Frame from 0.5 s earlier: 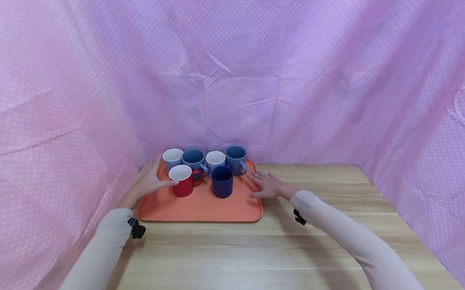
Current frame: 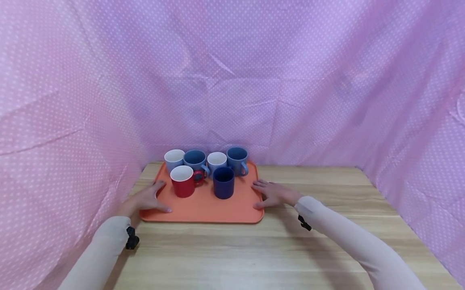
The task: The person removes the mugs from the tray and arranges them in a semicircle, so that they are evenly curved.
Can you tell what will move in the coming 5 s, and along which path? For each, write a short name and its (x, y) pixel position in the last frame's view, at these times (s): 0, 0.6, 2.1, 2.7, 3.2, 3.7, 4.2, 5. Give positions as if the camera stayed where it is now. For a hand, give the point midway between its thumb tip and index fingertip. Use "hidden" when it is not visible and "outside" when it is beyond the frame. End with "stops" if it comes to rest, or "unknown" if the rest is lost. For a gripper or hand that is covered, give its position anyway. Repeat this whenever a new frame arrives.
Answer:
orange plastic tray: (205, 191) (211, 192) (291, 193) stops
red mug with white interior: (183, 182) (190, 181) (272, 182) stops
light blue mug with white interior: (175, 161) (181, 161) (260, 158) stops
navy blue mug: (224, 182) (229, 183) (312, 186) stops
left hand: (164, 197) (174, 201) (256, 204) (255, 205) (257, 191) (273, 175) (279, 177) (281, 180)
right hand: (253, 196) (261, 196) (344, 202) (336, 203) stops

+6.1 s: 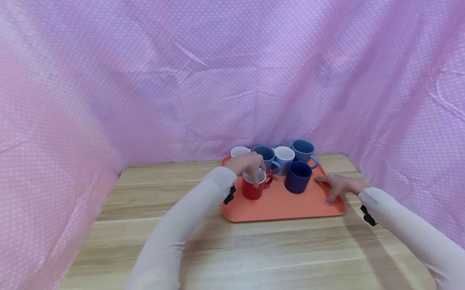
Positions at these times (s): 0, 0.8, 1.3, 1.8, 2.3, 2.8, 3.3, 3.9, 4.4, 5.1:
red mug with white interior: (254, 184) (245, 188) (216, 177) (187, 176) (189, 173) (178, 171) (151, 176) (137, 176) stops
left hand: (261, 181) (252, 184) (220, 174) (190, 171) (191, 167) (178, 165) (151, 170) (138, 171) stops

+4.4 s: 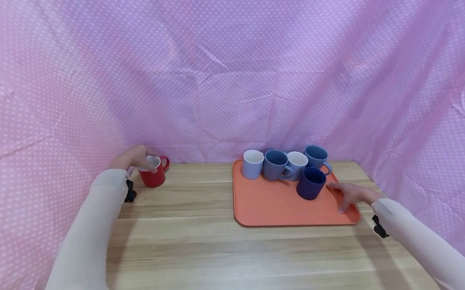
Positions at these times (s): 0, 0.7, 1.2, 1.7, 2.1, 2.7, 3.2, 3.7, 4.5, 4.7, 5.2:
left hand: (152, 166) (152, 165) (173, 156) (232, 158) (253, 157) (258, 157) (260, 158) (259, 160) (256, 164) (255, 164) (252, 161)

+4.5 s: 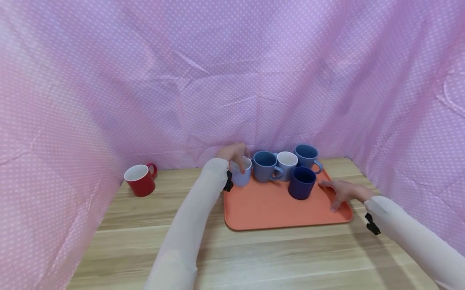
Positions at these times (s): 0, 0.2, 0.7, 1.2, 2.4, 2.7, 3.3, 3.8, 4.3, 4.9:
light blue mug with white interior: (241, 172) (239, 173) (236, 173) (226, 172) (174, 175) (167, 175) (162, 176) (161, 178) stops
left hand: (245, 167) (244, 167) (240, 165) (230, 164) (175, 168) (166, 168) (162, 169) (160, 171) stops

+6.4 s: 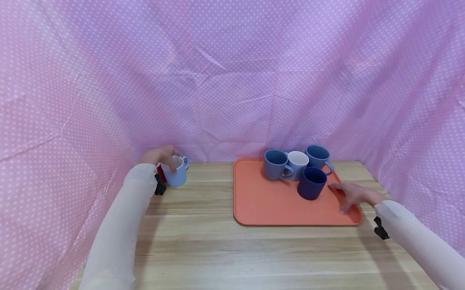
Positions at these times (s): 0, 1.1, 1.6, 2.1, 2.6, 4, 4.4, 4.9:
navy blue mug: (312, 183) (312, 183) (312, 183) (312, 183) (312, 184) (306, 191) (303, 196) (297, 197)
left hand: (175, 165) (252, 164) (293, 171) (315, 177) (323, 180) (317, 188) (314, 193) (307, 194)

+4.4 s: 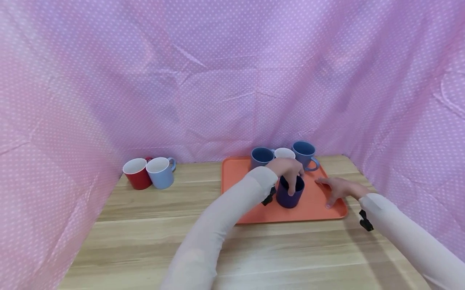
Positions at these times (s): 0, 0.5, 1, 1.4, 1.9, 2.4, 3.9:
navy blue mug: (290, 192) (285, 194) (262, 195) (241, 189) (213, 176) (189, 171) (181, 173)
left hand: (299, 189) (293, 190) (270, 190) (246, 184) (216, 171) (191, 165) (181, 167)

